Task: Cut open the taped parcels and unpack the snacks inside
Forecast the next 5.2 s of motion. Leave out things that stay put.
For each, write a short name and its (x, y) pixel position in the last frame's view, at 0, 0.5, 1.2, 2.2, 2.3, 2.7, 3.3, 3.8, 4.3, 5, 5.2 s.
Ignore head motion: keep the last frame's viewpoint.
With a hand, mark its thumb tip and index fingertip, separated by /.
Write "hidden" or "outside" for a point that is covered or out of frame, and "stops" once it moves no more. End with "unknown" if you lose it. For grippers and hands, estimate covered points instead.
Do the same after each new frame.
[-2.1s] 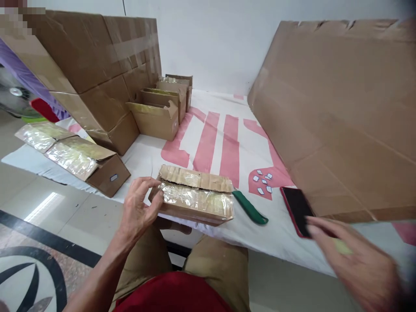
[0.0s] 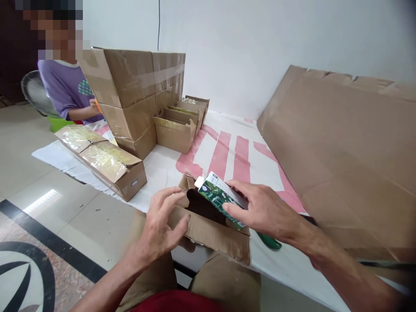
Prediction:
taped cardboard box: (211, 221) (211, 218) (211, 218) (211, 218) (211, 218) (211, 218) (210, 194) (166, 149) (171, 142) (181, 129) (177, 131)
green and white carton: (220, 196) (236, 191) (192, 157) (169, 147) (169, 146) (170, 147) (170, 147) hidden hidden hidden hidden
left hand: (184, 211)/(188, 194) (214, 194)/(209, 166) (185, 154)/(179, 155) (174, 150)/(166, 147) (176, 151)/(169, 147) (165, 210)/(171, 188) (180, 180)/(167, 167) (172, 165)/(156, 158) (179, 154)/(163, 150) (187, 139)/(172, 136) (191, 144)/(179, 137)
right hand: (227, 201)/(222, 191) (252, 202)/(241, 170) (201, 159)/(201, 155) (186, 152)/(183, 152) (196, 153)/(193, 154) (261, 240)/(254, 200) (229, 209)/(243, 179) (177, 156)/(189, 134) (182, 148)/(192, 131) (203, 164)/(204, 153) (205, 167)/(204, 161)

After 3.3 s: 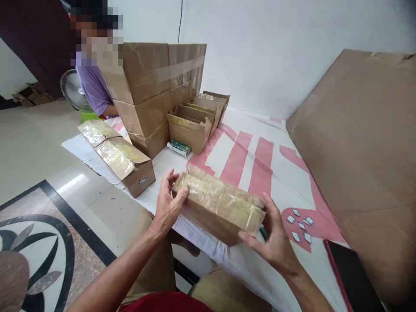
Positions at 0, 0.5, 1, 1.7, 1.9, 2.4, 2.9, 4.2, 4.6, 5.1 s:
taped cardboard box: (218, 206) (176, 149) (182, 142) (194, 129) (190, 131) stops
taped cardboard box: (125, 165) (125, 165) (125, 165) (125, 165) (125, 165) (150, 180) (187, 204) (220, 224) (213, 223) (214, 223)
green utility knife: (263, 232) (263, 232) (263, 232) (263, 232) (263, 232) (263, 232) hidden (239, 211) (213, 203) (217, 211)
left hand: (185, 186)/(174, 170) (181, 167)/(166, 158) (189, 156)/(174, 149) (199, 139)/(185, 135) (203, 146)/(191, 137) (134, 194)/(114, 178) (142, 195)/(132, 180) (182, 191)/(182, 173) (181, 192)/(180, 173) (181, 196)/(184, 178)
right hand: (239, 226)/(261, 192) (187, 157)/(201, 135) (193, 150)/(205, 131) (215, 168)/(218, 157) (216, 173)/(216, 166) (150, 195)/(161, 158) (201, 228)/(199, 181) (241, 215)/(229, 204) (215, 202)/(214, 205) (227, 215)/(226, 219)

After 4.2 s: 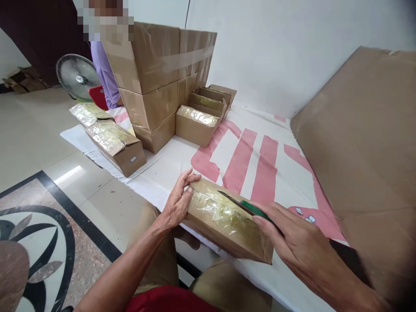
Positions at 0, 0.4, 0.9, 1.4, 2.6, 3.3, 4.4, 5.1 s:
taped cardboard box: (228, 221) (222, 220) (222, 220) (219, 215) (221, 223) (227, 223) (233, 212) (233, 212)
green utility knife: (252, 210) (222, 200) (224, 208) (324, 238) hidden (295, 263) stops
purple tissue pack: hidden hidden hidden hidden (220, 216) (216, 210) (296, 231) (372, 119)
left hand: (191, 187)/(191, 169) (190, 189)/(188, 169) (189, 193)/(192, 174) (189, 189)/(189, 175) (170, 218)/(181, 225) (174, 220)/(189, 222) (255, 219)/(214, 142) (279, 135)/(256, 64)
right hand: (257, 215)/(243, 203) (228, 200)/(225, 203) (237, 213)/(235, 216) (338, 247)/(319, 237) (254, 226)/(247, 220) (235, 222)/(234, 226) (355, 256)/(376, 187) (358, 166)/outside

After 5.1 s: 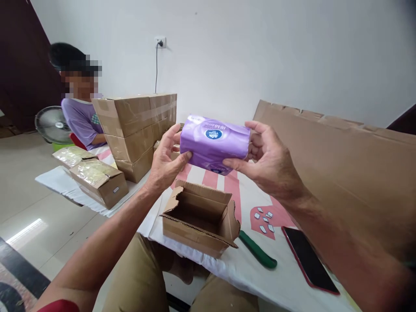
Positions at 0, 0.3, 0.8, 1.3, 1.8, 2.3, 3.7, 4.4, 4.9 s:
taped cardboard box: (200, 219) (200, 219) (200, 219) (200, 219) (200, 219) (191, 203) (164, 164) (167, 161) (168, 158)
purple tissue pack: (214, 146) (175, 153) (166, 165) (165, 164) (166, 163) (166, 163) hidden hidden hidden
left hand: (193, 154)/(181, 125) (167, 157)/(162, 157) (161, 167)/(159, 166) (165, 168)/(158, 166) (171, 184)/(168, 178) (168, 212)/(163, 210) (171, 177)/(161, 170) (172, 174)/(164, 169) unknown
right hand: (221, 162)/(238, 128) (184, 162)/(189, 147) (171, 162)/(174, 161) (176, 159)/(177, 158) (241, 223)/(237, 205) (204, 228)/(209, 194) (183, 187)/(182, 179) stops

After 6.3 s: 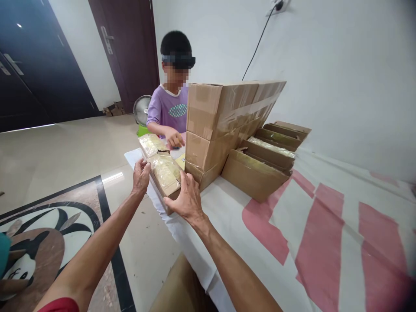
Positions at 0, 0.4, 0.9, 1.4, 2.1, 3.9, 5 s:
taped cardboard box: (166, 178) (215, 245) outside outside outside outside outside
left hand: (149, 163)/(145, 158) (187, 209)/(186, 201) outside/(257, 284) (282, 309)/(276, 274) (269, 298)/(260, 260) (278, 311)/(272, 278) outside
right hand: (164, 200)/(178, 168) (251, 301)/(249, 232) unknown

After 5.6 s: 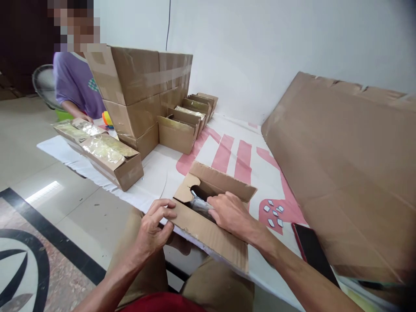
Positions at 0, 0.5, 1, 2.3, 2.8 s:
taped cardboard box: (212, 212) (227, 208) stops
white Super Meal snack pouch: (200, 204) (228, 179) (220, 200) (190, 138) (172, 142)
left hand: (166, 217)/(174, 217) (165, 211)/(173, 195) (197, 198)/(188, 169) unknown
right hand: (212, 209)/(212, 211) (253, 190)/(244, 186) (264, 207)/(264, 172) (203, 139)/(208, 129) (179, 139)/(181, 139)

